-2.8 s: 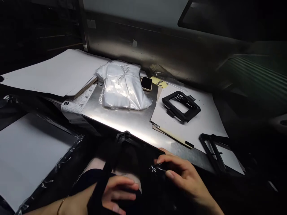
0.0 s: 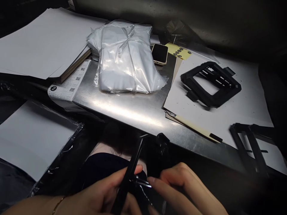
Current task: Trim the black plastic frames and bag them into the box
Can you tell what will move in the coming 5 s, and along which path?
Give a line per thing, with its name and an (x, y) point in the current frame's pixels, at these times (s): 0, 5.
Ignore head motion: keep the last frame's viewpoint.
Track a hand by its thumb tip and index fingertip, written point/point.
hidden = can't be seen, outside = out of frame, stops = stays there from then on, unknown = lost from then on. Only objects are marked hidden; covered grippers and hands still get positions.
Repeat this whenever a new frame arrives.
black plastic frame: (141, 167) (141, 161)
left hand: outside/(145, 168) (127, 197)/(144, 160)

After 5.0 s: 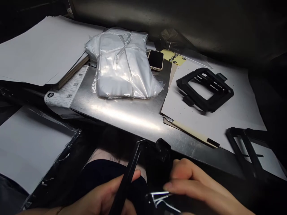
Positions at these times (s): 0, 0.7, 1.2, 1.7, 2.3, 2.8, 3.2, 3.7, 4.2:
black plastic frame: (140, 173) hidden hidden (144, 171) (138, 169) (139, 171) (138, 171) (141, 159) (113, 157)

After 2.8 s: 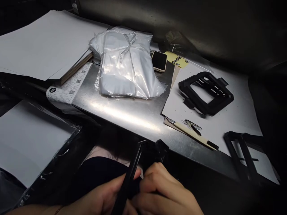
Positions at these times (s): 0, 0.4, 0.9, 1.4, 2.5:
black plastic frame: (139, 167) (139, 167) (143, 156) (115, 153) (122, 165)
cream utility knife: (193, 134) (193, 134) (193, 134) (193, 134) (161, 176)
left hand: (126, 212)/(142, 177) outside/(146, 176) (102, 184)/(123, 150) (87, 138)/(98, 125) (116, 172)/(119, 183)

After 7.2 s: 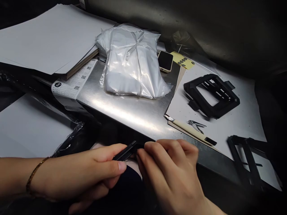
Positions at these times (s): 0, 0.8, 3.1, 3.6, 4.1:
black plastic frame: (131, 152) (133, 153) hidden (114, 167) (109, 182)
clear plastic bag: hidden hidden (135, 73) (138, 140) (126, 147)
right hand: (145, 154)/(138, 152) (150, 157)/(147, 157) (163, 53)/(162, 52) (118, 160)/(120, 157) (97, 188)/(94, 181)

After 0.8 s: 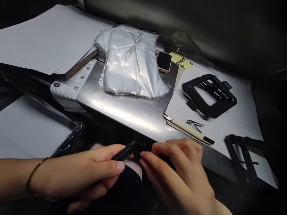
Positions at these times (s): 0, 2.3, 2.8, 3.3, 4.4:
black plastic frame: (132, 152) hidden (114, 166) (109, 182) (102, 175)
clear plastic bag: hidden (134, 73) (137, 140) (125, 147) (131, 177)
right hand: (149, 156)/(146, 156) (162, 53)/(161, 53) (118, 160)/(120, 157) (97, 187)/(94, 181) (148, 158)/(144, 161)

